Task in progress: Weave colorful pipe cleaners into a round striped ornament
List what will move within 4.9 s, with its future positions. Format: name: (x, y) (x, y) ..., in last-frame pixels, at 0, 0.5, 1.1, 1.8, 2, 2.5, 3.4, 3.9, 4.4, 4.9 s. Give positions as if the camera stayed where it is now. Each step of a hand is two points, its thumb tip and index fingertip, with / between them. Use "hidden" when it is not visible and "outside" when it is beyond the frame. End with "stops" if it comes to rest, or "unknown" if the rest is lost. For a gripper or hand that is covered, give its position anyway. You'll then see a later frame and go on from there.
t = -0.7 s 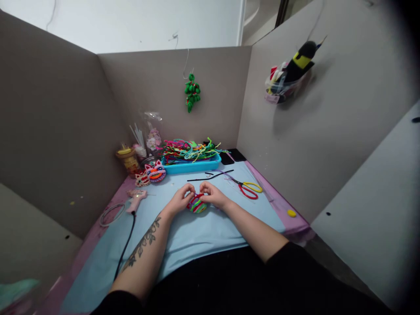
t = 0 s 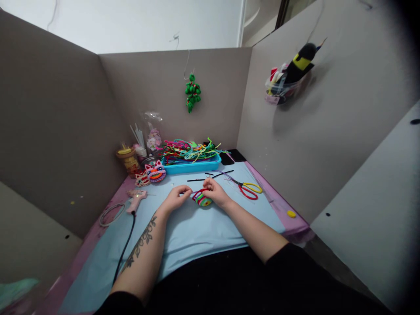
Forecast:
right hand: (203, 193)/(205, 186) (202, 189)/(203, 191) (202, 187)/(203, 190) (203, 193)/(205, 196) (203, 189)/(202, 184) (199, 192)/(199, 193) stops

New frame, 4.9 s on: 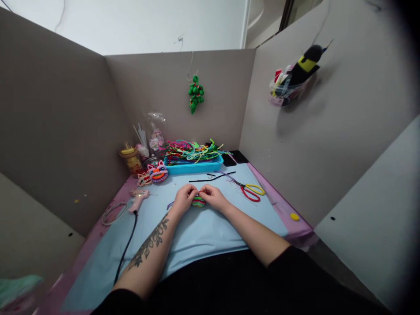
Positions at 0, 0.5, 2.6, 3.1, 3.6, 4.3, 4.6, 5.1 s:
round striped pipe cleaner ornament: (198, 200) (199, 189) (197, 185) (197, 186) (200, 189) (198, 186) (202, 195) (205, 203)
left hand: (196, 191)/(197, 193) (198, 189)/(197, 179) (198, 188)/(196, 184) (195, 191)/(195, 186) (196, 194)/(198, 187) (196, 190)/(190, 184) (201, 196)/(198, 183) (200, 192)/(202, 194)
right hand: (199, 194)/(201, 194) (204, 188)/(202, 191) (201, 190)/(198, 186) (213, 178)/(210, 180) (209, 185)/(210, 183) (205, 191)/(202, 189) (204, 192)/(201, 190) (204, 193)/(203, 193)

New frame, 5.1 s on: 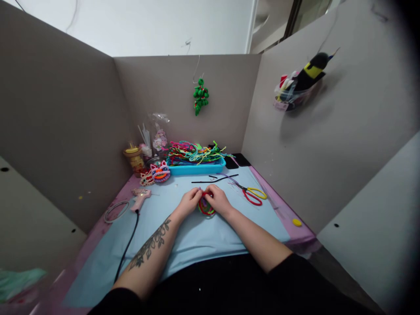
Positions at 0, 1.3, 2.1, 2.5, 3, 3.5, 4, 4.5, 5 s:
round striped pipe cleaner ornament: (206, 205) (206, 195) (205, 195) (203, 196) (201, 192) (200, 197) (203, 195) (204, 198) (205, 199)
left hand: (202, 193)/(204, 195) (204, 192)/(199, 187) (203, 193)/(203, 197) (204, 195)/(202, 196) (204, 194)/(203, 194) (202, 191)/(200, 192) stops

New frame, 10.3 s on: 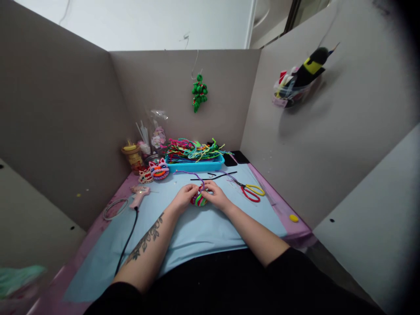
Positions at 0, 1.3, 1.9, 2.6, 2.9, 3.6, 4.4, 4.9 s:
right hand: (202, 194)/(201, 192) (208, 183)/(207, 188) (208, 184)/(208, 186) (203, 193)/(203, 192) (205, 189)/(205, 187) (202, 194)/(203, 185) (202, 192)/(202, 187) (209, 183)/(210, 184)

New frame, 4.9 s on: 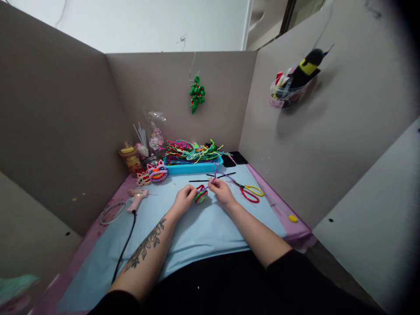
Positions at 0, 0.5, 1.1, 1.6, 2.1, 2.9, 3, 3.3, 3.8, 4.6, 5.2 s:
left hand: (197, 190)/(196, 195) (197, 190)/(196, 194) (199, 194)/(196, 188) (201, 197)/(200, 191) (202, 198)/(202, 198) (202, 196)/(200, 196) (202, 196)/(201, 195) (202, 200)/(200, 197) (203, 199)/(202, 198) stops

